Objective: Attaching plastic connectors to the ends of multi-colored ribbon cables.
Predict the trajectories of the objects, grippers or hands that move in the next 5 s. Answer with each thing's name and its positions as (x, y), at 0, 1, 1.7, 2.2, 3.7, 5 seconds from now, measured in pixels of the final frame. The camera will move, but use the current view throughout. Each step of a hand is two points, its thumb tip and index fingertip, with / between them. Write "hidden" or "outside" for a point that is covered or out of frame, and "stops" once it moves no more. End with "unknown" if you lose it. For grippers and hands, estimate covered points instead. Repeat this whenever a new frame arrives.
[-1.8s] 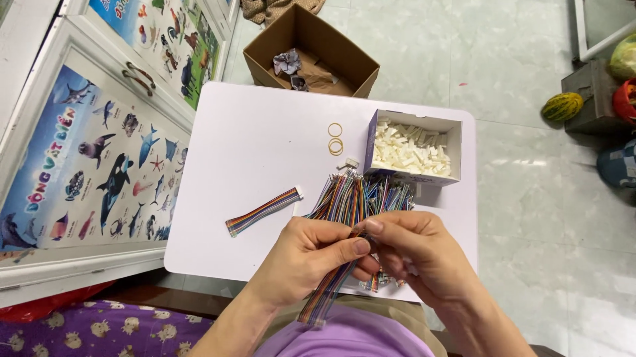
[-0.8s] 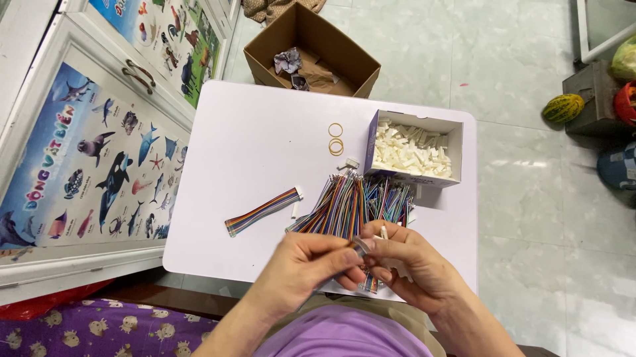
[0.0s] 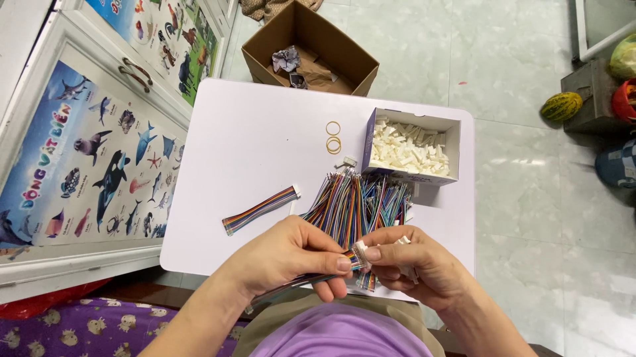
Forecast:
multi-colored ribbon cable: (303, 280) (297, 273) (318, 275) (310, 253) (253, 220) (253, 220)
multi-colored ribbon cable: hidden hidden hidden hidden (371, 234) (348, 201)
handful of white plastic connectors: (403, 248) (388, 249) (391, 245) (386, 241) hidden (409, 261)
white plastic connector: (361, 248) (350, 244) (352, 248) (349, 235) (290, 201) (290, 201)
left hand: (345, 260)/(348, 272) (346, 255)/(341, 270) (344, 257)/(342, 270) (342, 249)/(332, 261) (359, 232)/(381, 249) (366, 242)/(375, 244)
right hand: (374, 250)/(363, 249) (355, 251)/(353, 250) (356, 255)/(354, 254) (353, 241)/(351, 238) (386, 253)/(389, 268) (369, 258)/(362, 267)

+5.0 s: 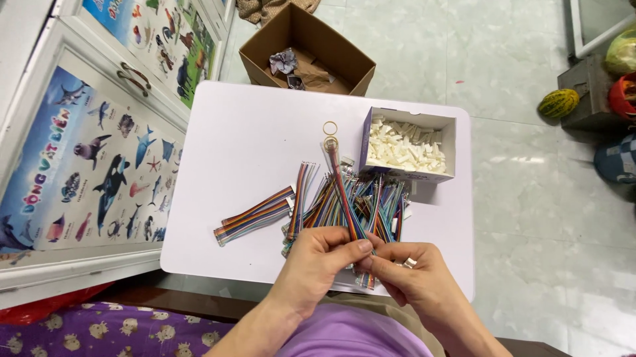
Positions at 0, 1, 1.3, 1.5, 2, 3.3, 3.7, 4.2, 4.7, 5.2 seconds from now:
multi-colored ribbon cable: (347, 203) (350, 278) (339, 289) (333, 283) (333, 279) (324, 294) (314, 287) (309, 291) (308, 288) (309, 283)
handful of white plastic connectors: (408, 263) (426, 230) (418, 233) (424, 236) (418, 241) (397, 257) (404, 259) (410, 258) (407, 256) (402, 256)
left hand: (366, 244)/(374, 247) (372, 243)/(384, 250) (367, 251)/(379, 253) (367, 241)/(375, 251) (363, 243)/(374, 253) (363, 284)/(370, 293) (357, 275)/(363, 285) (350, 273)/(352, 288) (352, 269)/(350, 280) (350, 271)/(349, 281)
right hand: (368, 260)/(362, 269) (390, 216)/(367, 233) (367, 225)/(353, 229) (378, 222)/(360, 230) (376, 225)/(360, 232) (372, 263)/(358, 262) (375, 268)/(359, 263) (378, 264)/(364, 261) (371, 262)/(364, 258) (367, 262)/(363, 260)

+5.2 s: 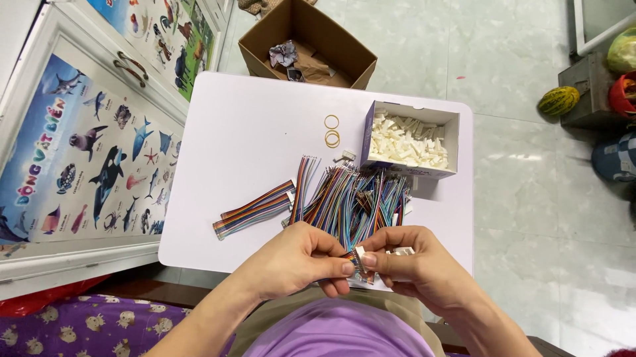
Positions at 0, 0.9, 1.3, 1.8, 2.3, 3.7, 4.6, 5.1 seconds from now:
multi-colored ribbon cable: (308, 278) (311, 279) (310, 280) (313, 266) (326, 260) (260, 212) stops
multi-colored ribbon cable: hidden hidden hidden hidden hidden (376, 215) (375, 249) (363, 208)
white plastic connector: (360, 253) (356, 252) (358, 250) (362, 244) (359, 240) (293, 183) stops
left hand: (350, 266)/(348, 276) (345, 256)/(347, 270) (341, 236)/(346, 256) (348, 256)/(347, 270) (346, 253)/(343, 270) (339, 267)/(348, 254) (335, 205)/(358, 224) (367, 235)/(380, 236)
right hand: (366, 258)/(363, 256) (360, 260)/(357, 259) (365, 255)/(358, 251) (366, 252)/(362, 250) (361, 245)/(357, 245) (376, 235)/(369, 254) (401, 292)/(397, 304) (373, 254)/(367, 269)

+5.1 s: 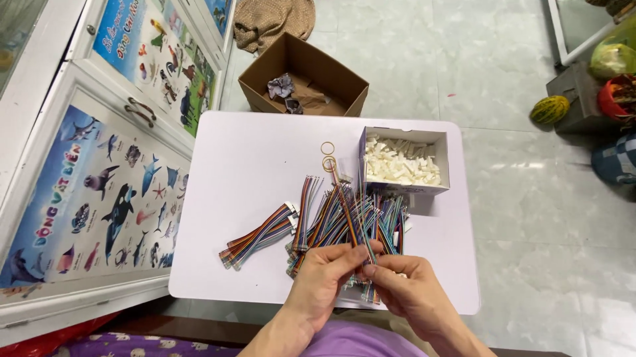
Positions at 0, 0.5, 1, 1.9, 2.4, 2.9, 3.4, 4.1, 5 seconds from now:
multi-colored ribbon cable: (356, 224) (337, 246) (347, 284) (327, 288) (324, 283) (321, 292) (314, 307) (318, 300) (301, 299)
handful of white plastic connectors: hidden (395, 297) hidden hidden (386, 267) (388, 253) (382, 262) (390, 257) (392, 254)
left hand: (361, 250)/(374, 250) (326, 201)/(340, 202) (365, 256)/(374, 263) (353, 253)/(363, 261) (347, 250)/(358, 255) (341, 264)/(351, 272) (347, 290)/(354, 296) (351, 273)/(362, 276) (344, 280)/(343, 290)
right hand: (370, 268)/(365, 283) (363, 294)/(358, 297) (371, 226)/(357, 243) (371, 222)/(350, 243) (371, 225)/(349, 233) (360, 257)/(352, 252) (356, 273)/(356, 269) (361, 260)/(349, 258) (367, 262)/(355, 260)

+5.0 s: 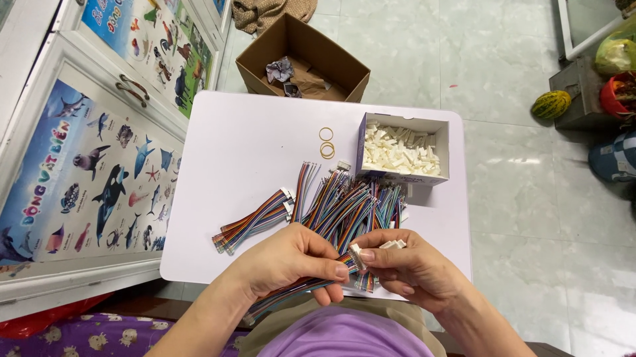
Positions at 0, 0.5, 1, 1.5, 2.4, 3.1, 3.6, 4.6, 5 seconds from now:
multi-colored ribbon cable: (301, 286) (295, 284) (301, 281) (310, 259) (231, 209) stops
multi-colored ribbon cable: (301, 196) (301, 196) (301, 196) (301, 196) (314, 199) (322, 205) (335, 240) (331, 279) (328, 280)
handful of white plastic connectors: (394, 245) (390, 248) (381, 259) (384, 248) hidden hidden hidden hidden hidden
white plastic connector: (356, 251) (352, 250) (343, 258) (347, 244) (264, 185) stops
left hand: (344, 269)/(342, 279) (342, 267)/(337, 275) (334, 265)/(333, 281) (337, 256)/(328, 262) (300, 231)/(298, 222) (334, 233)/(344, 237) (337, 215)/(348, 217) (355, 251)/(363, 257) (352, 253)/(360, 259)
right hand: (368, 252)/(355, 250) (358, 256)/(356, 251) (351, 262)/(349, 261) (355, 249)/(354, 246) (350, 228)/(339, 246) (340, 259)/(342, 275) (372, 236)/(360, 255) (362, 217)/(353, 238) (368, 215)/(348, 241)

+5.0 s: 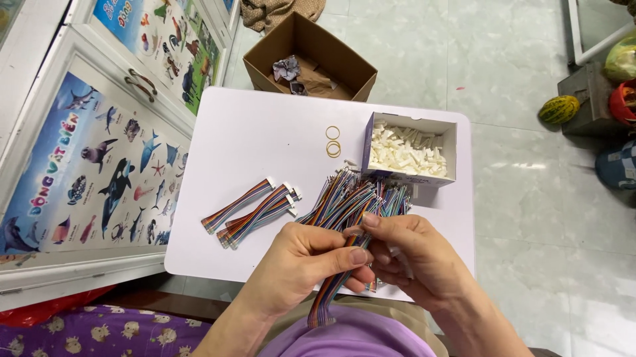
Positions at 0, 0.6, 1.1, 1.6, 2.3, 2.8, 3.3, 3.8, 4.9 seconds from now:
multi-colored ribbon cable: (333, 280) (328, 276) (320, 263) (336, 285) (337, 281) (328, 293) (327, 298) (305, 294) (306, 289)
white plastic connector: hidden hidden hidden hidden hidden (365, 244) (352, 258) (365, 259) (360, 256)
left hand: (357, 253)/(365, 259) (355, 246)/(365, 251) (351, 247)/(355, 234) (360, 255)/(369, 262) (359, 244)/(369, 260) (351, 269)/(360, 278) (358, 275)/(369, 280) (349, 276)/(347, 290) (348, 273)/(343, 288)
right hand: (374, 215)/(353, 240) (381, 223)/(381, 258) (381, 224)/(363, 236) (379, 229)/(358, 244) (362, 223)/(347, 232) (373, 247)/(354, 237) (369, 259)/(353, 258) (378, 262)/(362, 257) (374, 258)/(363, 258)

